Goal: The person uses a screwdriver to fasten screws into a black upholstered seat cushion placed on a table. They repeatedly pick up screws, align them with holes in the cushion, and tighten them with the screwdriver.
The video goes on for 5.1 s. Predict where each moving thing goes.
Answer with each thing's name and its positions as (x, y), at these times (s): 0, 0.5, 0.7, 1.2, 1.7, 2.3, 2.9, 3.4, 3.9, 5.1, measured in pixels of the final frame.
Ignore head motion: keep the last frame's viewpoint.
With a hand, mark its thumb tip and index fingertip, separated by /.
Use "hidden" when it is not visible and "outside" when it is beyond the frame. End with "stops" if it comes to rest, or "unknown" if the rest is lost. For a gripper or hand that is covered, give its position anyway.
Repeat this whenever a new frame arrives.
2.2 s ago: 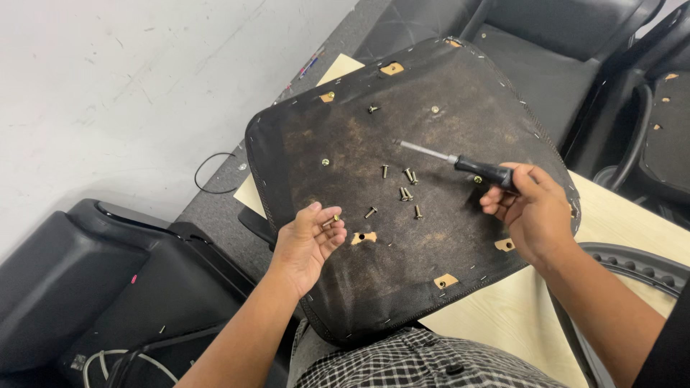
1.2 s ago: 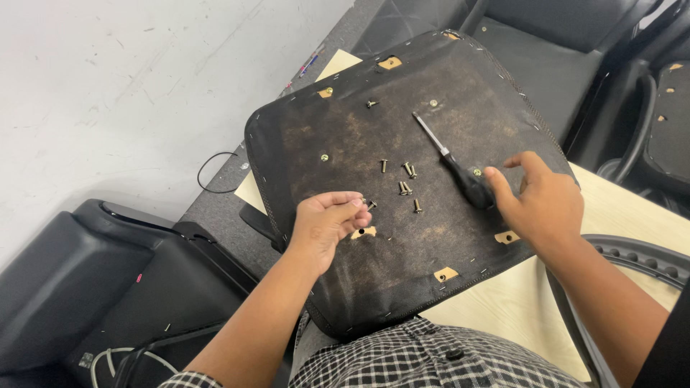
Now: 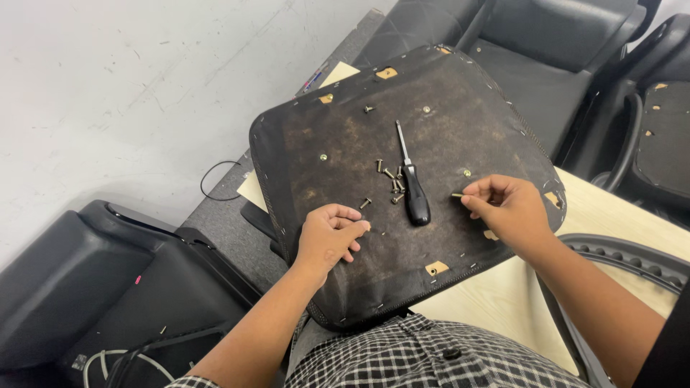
black-handled screwdriver: (410, 176) (410, 176) (410, 176) (410, 176) (412, 193) (438, 166) (466, 212) (463, 233) (495, 221) (515, 244)
long brass screw: (458, 195) (424, 250) (429, 246) (448, 218) (449, 224) (450, 235) stops
short metal screw: (365, 204) (365, 204) (365, 204) (362, 204) (373, 227) (357, 221) (382, 236) (389, 244) (409, 251) (418, 257)
left hand: (367, 224)/(360, 218) (382, 255)/(377, 251) (382, 252)/(377, 249) (365, 204)/(361, 203) (374, 228)/(370, 223) (362, 220)/(358, 211) (390, 240)/(385, 223) (397, 245)/(395, 233) (412, 255)/(414, 243) (423, 265)/(419, 249)
right hand: (465, 199)/(465, 195) (433, 250)/(431, 243) (436, 224)/(436, 217) (448, 190)/(455, 179) (404, 220)/(419, 185) (485, 149)/(476, 160) (498, 115)/(472, 131) (478, 139)/(456, 141) (520, 137)/(500, 145) (536, 147)/(510, 148)

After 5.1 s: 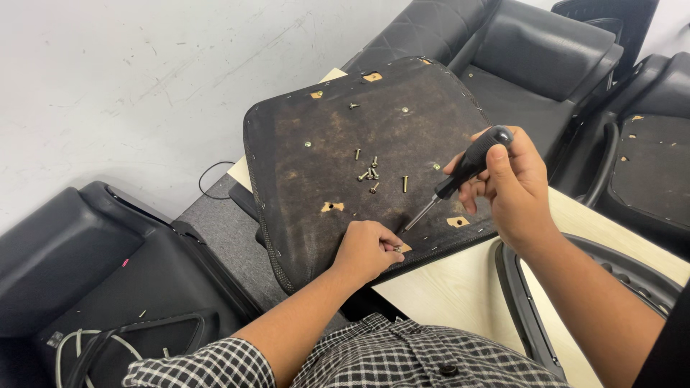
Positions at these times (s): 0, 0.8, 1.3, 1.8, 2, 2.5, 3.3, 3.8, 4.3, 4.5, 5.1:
black-handled screwdriver: (448, 186) (432, 207) (429, 209) (425, 212) (425, 214) (418, 217) (410, 219) (407, 225) (386, 224) (380, 225) (375, 235)
short metal screw: (397, 249) (401, 251) (401, 250) (405, 252) (404, 254) (402, 252) (394, 255) (375, 268) (375, 268) (375, 268) hidden
left hand: (401, 258)/(399, 242) (403, 257)/(402, 243) (404, 257)/(403, 244) (404, 257)/(403, 246) (406, 263)/(402, 248) (404, 260)/(402, 247) (407, 255)/(405, 250) (405, 281)/(400, 244) (375, 272)/(378, 243) (370, 271)/(376, 249) (384, 258)/(371, 260)
right hand: (498, 141)/(477, 143) (456, 178)/(448, 172) (448, 185)/(441, 172) (437, 201)/(434, 172) (439, 203)/(434, 173) (428, 211)/(418, 175) (436, 215)/(408, 204) (404, 227)/(397, 209) (387, 229)/(377, 210) (376, 224)/(380, 204) (362, 226)/(378, 212)

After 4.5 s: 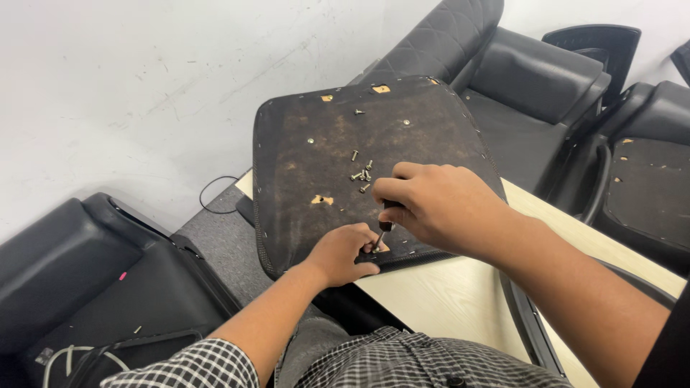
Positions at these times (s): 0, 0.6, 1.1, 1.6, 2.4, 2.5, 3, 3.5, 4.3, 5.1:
left hand: (375, 272)/(381, 251) (389, 260)/(375, 262) (389, 248)/(388, 249) (388, 253)/(369, 263) (383, 259)/(375, 263) (385, 254)/(375, 263) (381, 255)/(370, 266) (384, 255)/(367, 266) (384, 256)/(369, 267) (391, 261)/(379, 264)
right hand: (382, 219)/(386, 201) (369, 222)/(384, 209) (366, 237)/(351, 216) (358, 220)/(343, 193) (367, 216)/(355, 196) (377, 212)/(357, 191) (361, 230)/(351, 195) (378, 217)/(364, 187) (373, 220)/(364, 196) (381, 221)/(372, 199)

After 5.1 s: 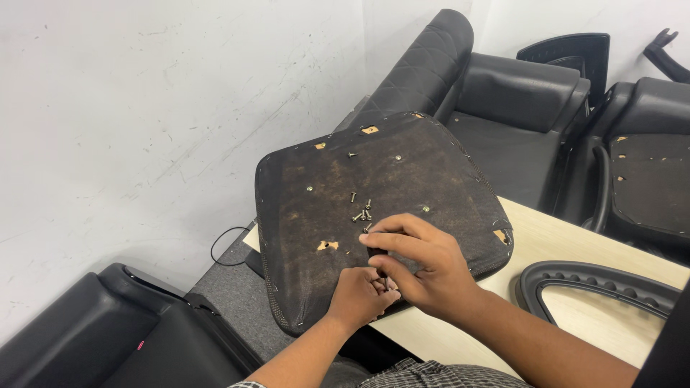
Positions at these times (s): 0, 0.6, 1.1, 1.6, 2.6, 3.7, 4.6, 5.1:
right hand: (376, 261)/(365, 241) (379, 253)/(359, 233) (375, 257)/(356, 237) (379, 254)/(353, 238) (377, 257)/(354, 234) (364, 270)/(350, 247) (367, 267)/(354, 240) (376, 257)/(354, 232)

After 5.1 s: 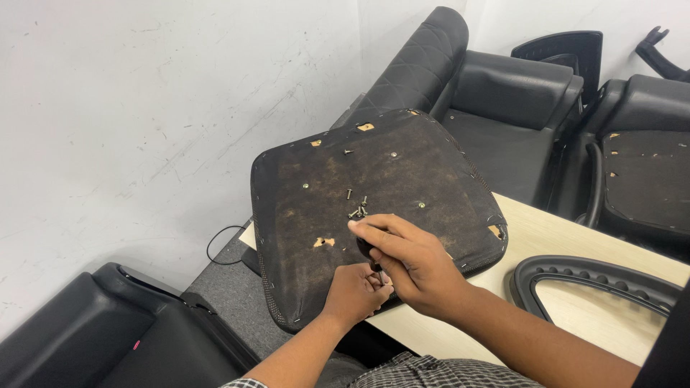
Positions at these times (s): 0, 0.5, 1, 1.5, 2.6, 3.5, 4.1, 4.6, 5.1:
right hand: (372, 253)/(351, 228) (362, 272)/(356, 243) (381, 253)/(363, 237) (363, 264)/(354, 240) (370, 257)/(355, 232) (369, 264)/(358, 237) (373, 266)/(356, 238) (381, 261)/(358, 234) (373, 261)/(355, 239)

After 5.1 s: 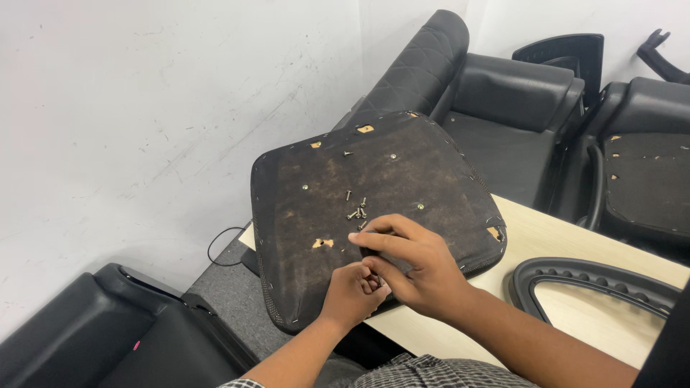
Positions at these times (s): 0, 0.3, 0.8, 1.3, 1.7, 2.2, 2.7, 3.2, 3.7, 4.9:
black-handled screwdriver: (371, 258) (373, 256) (380, 252) (373, 259) (377, 258) (421, 223) (434, 230) (433, 231) (432, 240) (430, 242)
left hand: (386, 287)/(376, 291) (387, 289)/(379, 286) (386, 287)/(377, 280) (385, 289)/(375, 283) (384, 293)/(378, 281) (384, 282)/(375, 279) (388, 281)/(377, 276) (384, 287)/(374, 281) (384, 290)/(377, 284) (384, 293)/(372, 277)
right hand: (371, 261)/(353, 240) (377, 246)/(354, 217) (396, 245)/(377, 243) (381, 254)/(376, 240) (391, 249)/(371, 243) (443, 203)/(437, 202) (455, 210)/(448, 214) (462, 210)/(453, 213) (466, 226)/(456, 230) (464, 228)/(452, 231)

